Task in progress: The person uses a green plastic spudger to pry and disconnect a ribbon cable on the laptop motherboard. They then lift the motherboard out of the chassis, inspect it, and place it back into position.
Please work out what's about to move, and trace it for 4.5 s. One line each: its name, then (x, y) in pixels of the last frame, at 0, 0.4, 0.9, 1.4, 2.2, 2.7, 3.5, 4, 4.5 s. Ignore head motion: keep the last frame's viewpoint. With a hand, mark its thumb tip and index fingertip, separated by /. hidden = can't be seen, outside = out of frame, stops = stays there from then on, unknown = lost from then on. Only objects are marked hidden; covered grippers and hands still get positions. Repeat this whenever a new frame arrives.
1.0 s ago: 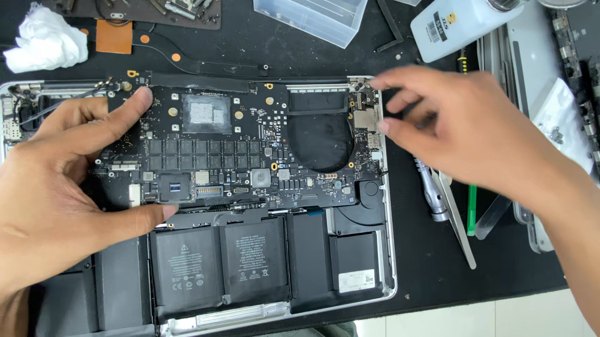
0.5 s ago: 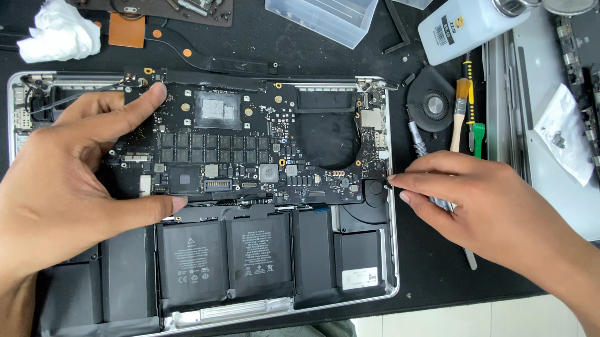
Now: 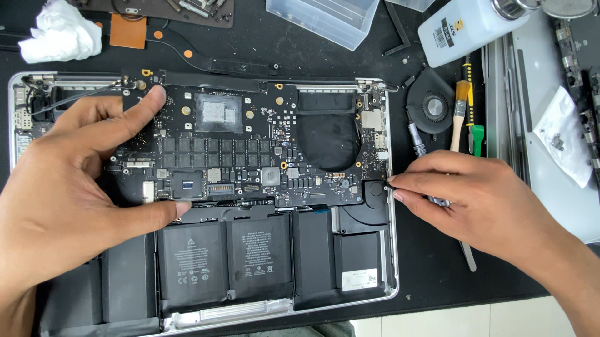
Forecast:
black laptop motherboard: (254, 139) (253, 138) (251, 137) (253, 144) (256, 152) (257, 154) (258, 148) stops
left hand: (181, 211)/(158, 94) (177, 211)/(158, 94) (176, 210)/(152, 92) (178, 218)/(164, 101) (183, 226)/(174, 116) (186, 227)/(178, 119) (189, 218)/(181, 110) (189, 219)/(180, 112) (190, 215)/(178, 104)
right hand: (399, 196)/(393, 185) (397, 193)/(390, 188) (393, 194)/(390, 186) (407, 169)/(397, 159) (374, 143)/(385, 124) (399, 116)/(388, 122) (380, 134)/(387, 126) (377, 143)/(389, 124) (373, 143)/(389, 124)

